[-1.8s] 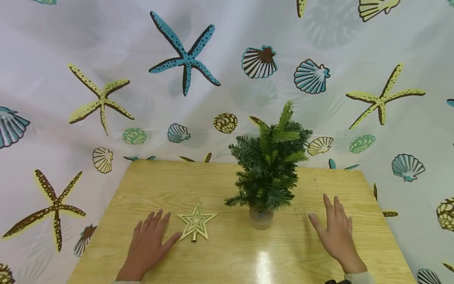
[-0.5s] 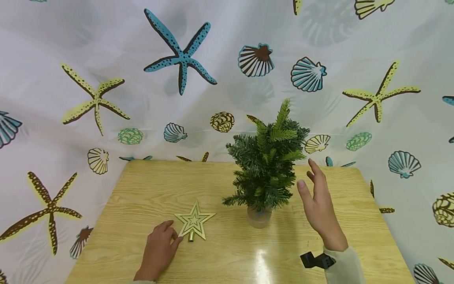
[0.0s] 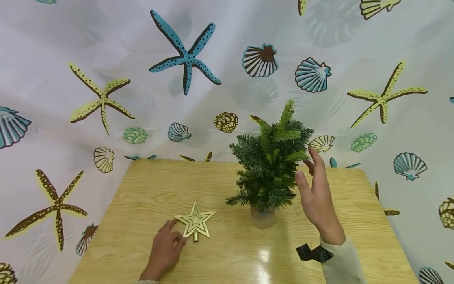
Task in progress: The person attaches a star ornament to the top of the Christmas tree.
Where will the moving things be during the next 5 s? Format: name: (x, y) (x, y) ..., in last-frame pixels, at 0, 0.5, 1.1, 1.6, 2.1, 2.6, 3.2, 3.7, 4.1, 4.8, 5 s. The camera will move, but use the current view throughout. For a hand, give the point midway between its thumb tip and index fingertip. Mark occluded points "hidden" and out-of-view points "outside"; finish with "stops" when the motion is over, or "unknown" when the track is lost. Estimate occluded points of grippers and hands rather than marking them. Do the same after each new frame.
gold star tree topper: (195, 220) (196, 218) (202, 217) (199, 206) (200, 192) (201, 171) (204, 132) (223, 108) (233, 92) (252, 69) (256, 66)
left hand: (179, 232) (181, 232) (185, 227) (185, 218) (187, 207) (192, 192) (197, 159) (213, 141) (222, 131) (235, 114) (238, 110)
right hand: (284, 156) (288, 140) (273, 128) (267, 123) (260, 128) stops

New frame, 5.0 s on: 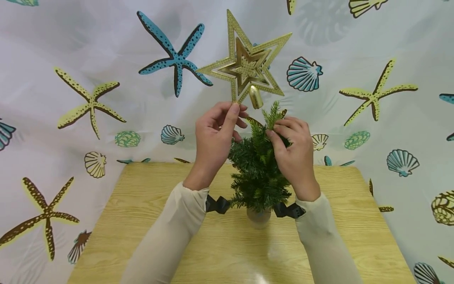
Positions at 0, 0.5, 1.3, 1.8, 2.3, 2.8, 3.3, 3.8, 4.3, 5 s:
gold star tree topper: (246, 66) (252, 63) (270, 67) (279, 75) (276, 75) (279, 81) (278, 83) (281, 85) (291, 83) (288, 81)
left hand: (229, 112) (232, 108) (238, 110) (242, 114) (241, 117) (239, 121) (238, 120) (240, 120) (247, 118) (247, 120)
right hand: (253, 132) (249, 133) (250, 134) (250, 134) (251, 134) (251, 134) (251, 134) (252, 133) (257, 128) (270, 131)

